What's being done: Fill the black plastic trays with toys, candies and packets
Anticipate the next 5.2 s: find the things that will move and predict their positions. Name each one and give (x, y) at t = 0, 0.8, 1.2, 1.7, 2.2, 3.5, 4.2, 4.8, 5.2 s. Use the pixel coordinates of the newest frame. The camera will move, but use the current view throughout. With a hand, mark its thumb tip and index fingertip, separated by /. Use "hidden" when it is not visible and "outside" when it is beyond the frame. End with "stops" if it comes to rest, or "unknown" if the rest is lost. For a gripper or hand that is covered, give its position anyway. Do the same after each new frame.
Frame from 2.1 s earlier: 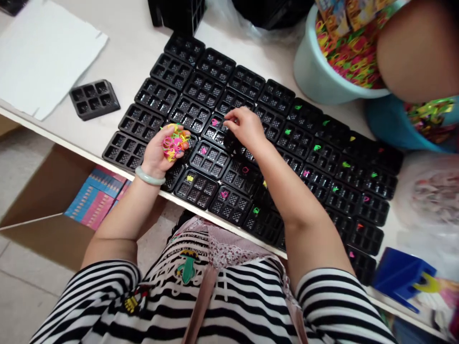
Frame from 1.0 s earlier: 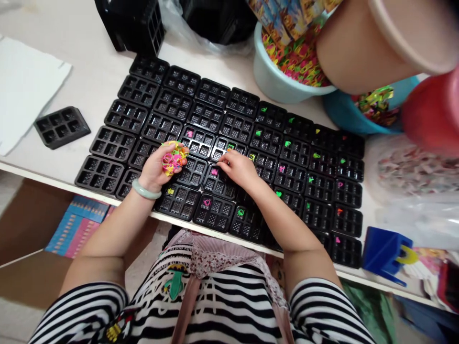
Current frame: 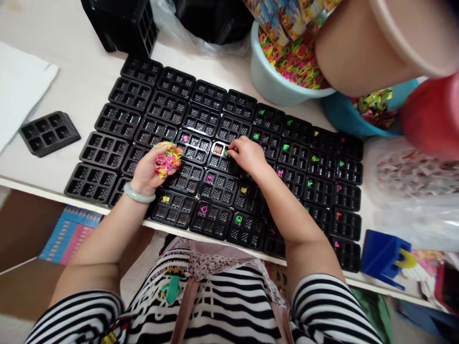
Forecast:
handful of colorful plastic rings: (167, 161) (184, 139) (178, 133) (184, 125) (172, 125) (160, 127) (142, 121) (139, 118) (133, 124)
green plastic ring: (227, 153) (226, 136) (226, 128) stops
yellow plastic ring: hidden hidden (192, 129) (204, 120) (234, 95) (232, 103) stops
left hand: (171, 145)/(172, 148) (189, 122)/(191, 126) (181, 118)/(185, 120) (185, 108)/(188, 111) (176, 106)/(178, 111) (165, 111)/(169, 114) (144, 103)/(149, 106) (139, 101)/(141, 102) (130, 103)/(143, 104)
right hand: (229, 150)/(227, 151) (191, 135)/(192, 129) (189, 126)/(188, 124) (196, 118)/(197, 114) (238, 92)/(232, 92) (171, 116)/(167, 108) (166, 79)/(163, 77) (144, 109)/(140, 104) (153, 104)/(148, 101)

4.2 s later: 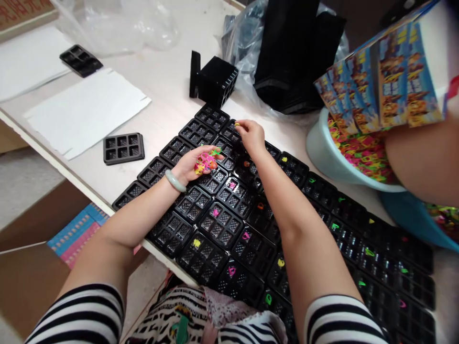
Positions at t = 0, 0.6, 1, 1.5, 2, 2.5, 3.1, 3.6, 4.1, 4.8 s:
handful of colorful plastic rings: (207, 161) (203, 156) (195, 158) (192, 172) (190, 177) (190, 169) (180, 175) (169, 194) (157, 200) (148, 211)
left hand: (215, 148)/(219, 152) (209, 143)/(212, 145) (201, 143)/(210, 145) (197, 153)/(202, 159) (198, 160)/(200, 164) (196, 159)/(194, 158) (189, 166)/(187, 163) (182, 184)/(179, 182) (168, 190)/(168, 188) (163, 200)/(159, 199)
right hand: (234, 128)/(232, 125) (210, 150)/(207, 144) (216, 145)/(212, 140) (195, 163)/(195, 160) (196, 160)/(201, 161) (201, 159)/(203, 158) (199, 166)/(193, 165) (177, 185)/(185, 186) (174, 191)/(168, 183) (158, 198)/(160, 191)

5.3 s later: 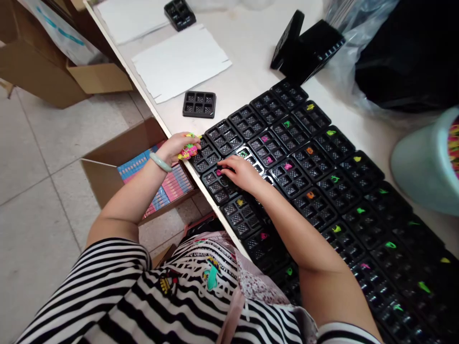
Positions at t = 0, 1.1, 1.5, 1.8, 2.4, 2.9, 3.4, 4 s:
handful of colorful plastic rings: (189, 150) (176, 124) (177, 125) (174, 124) (179, 125) (198, 135) (199, 131) (181, 122)
green plastic ring: hidden hidden hidden hidden hidden (204, 118) (221, 121) (271, 91)
left hand: (201, 141)/(198, 141) (177, 111)/(181, 110) (179, 106)/(180, 111) (171, 104)/(175, 109) (179, 109)/(182, 111) (210, 128)/(211, 128) (209, 121)/(210, 122) (185, 112)/(188, 109)
right hand: (221, 170)/(215, 166) (269, 153)/(271, 155) (248, 106)/(248, 110) (212, 112)/(211, 114) (200, 135)/(196, 137) (204, 119)/(200, 114) (224, 121)/(220, 119) (271, 95)/(269, 89)

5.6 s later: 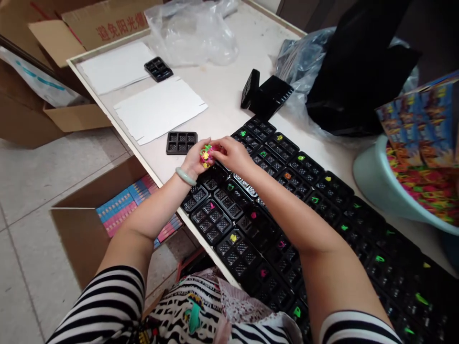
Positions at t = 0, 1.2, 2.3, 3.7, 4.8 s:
handful of colorful plastic rings: (207, 155) (229, 142) (226, 143) hidden hidden
yellow plastic ring: hidden (261, 121) (260, 117) (270, 115) (270, 115)
left hand: (214, 138)/(215, 143) (236, 129)/(238, 132) (233, 135)/(233, 133) outside outside
right hand: (211, 152)/(207, 147) (257, 121)/(259, 122) (266, 116)/(260, 114) outside unknown

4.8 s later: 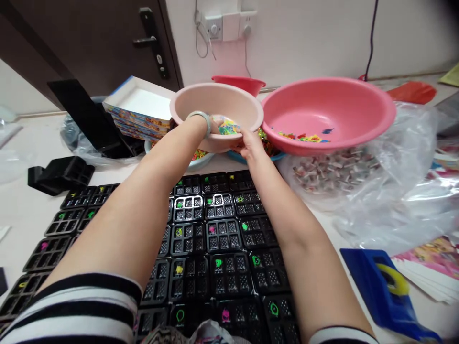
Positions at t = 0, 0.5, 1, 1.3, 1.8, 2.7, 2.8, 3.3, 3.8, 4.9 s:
handful of translucent toy rings: hidden (222, 127) (211, 96) (207, 111) (221, 204) (208, 222) (206, 220) (199, 220) (194, 216) (203, 224)
left hand: (222, 140)/(223, 127) (214, 145)/(219, 135) (219, 105)/(215, 93) (218, 109)/(215, 102) (234, 204)/(230, 195) (218, 223)/(216, 210) (216, 221)/(214, 209) (210, 219)/(208, 208) (204, 213)/(203, 204) (214, 221)/(211, 211)

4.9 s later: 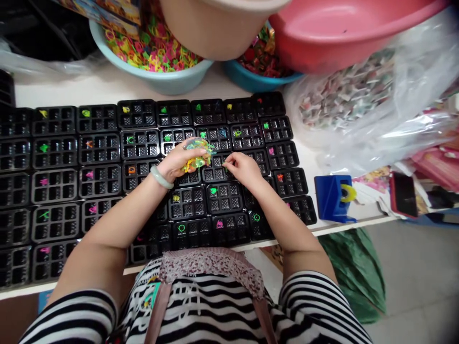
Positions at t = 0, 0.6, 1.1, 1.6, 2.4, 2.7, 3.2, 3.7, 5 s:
handful of translucent toy rings: (197, 156) (216, 168) (222, 183) (207, 187) (208, 200) (214, 199) (219, 199) (206, 194) (201, 192)
translucent pink ring: hidden hidden (243, 193) (249, 211) (242, 221) stops
translucent green ring: hidden hidden hidden hidden (286, 211) (285, 209) (313, 206) (310, 209) (310, 209)
left hand: (211, 151)/(204, 142) (230, 164)/(219, 154) (236, 184)/(227, 170) (220, 189)/(212, 174) (228, 200)/(215, 186) (231, 200)/(220, 188) (235, 202)/(224, 189) (221, 195)/(212, 181) (215, 190)/(208, 180)
right hand: (224, 164)/(224, 163) (224, 171)/(229, 168) (237, 190)/(241, 188) (248, 214)/(247, 215) (283, 213)/(279, 212) (288, 213)/(283, 211) (308, 204)/(306, 199) (237, 194)/(232, 191) (232, 188)/(230, 183)

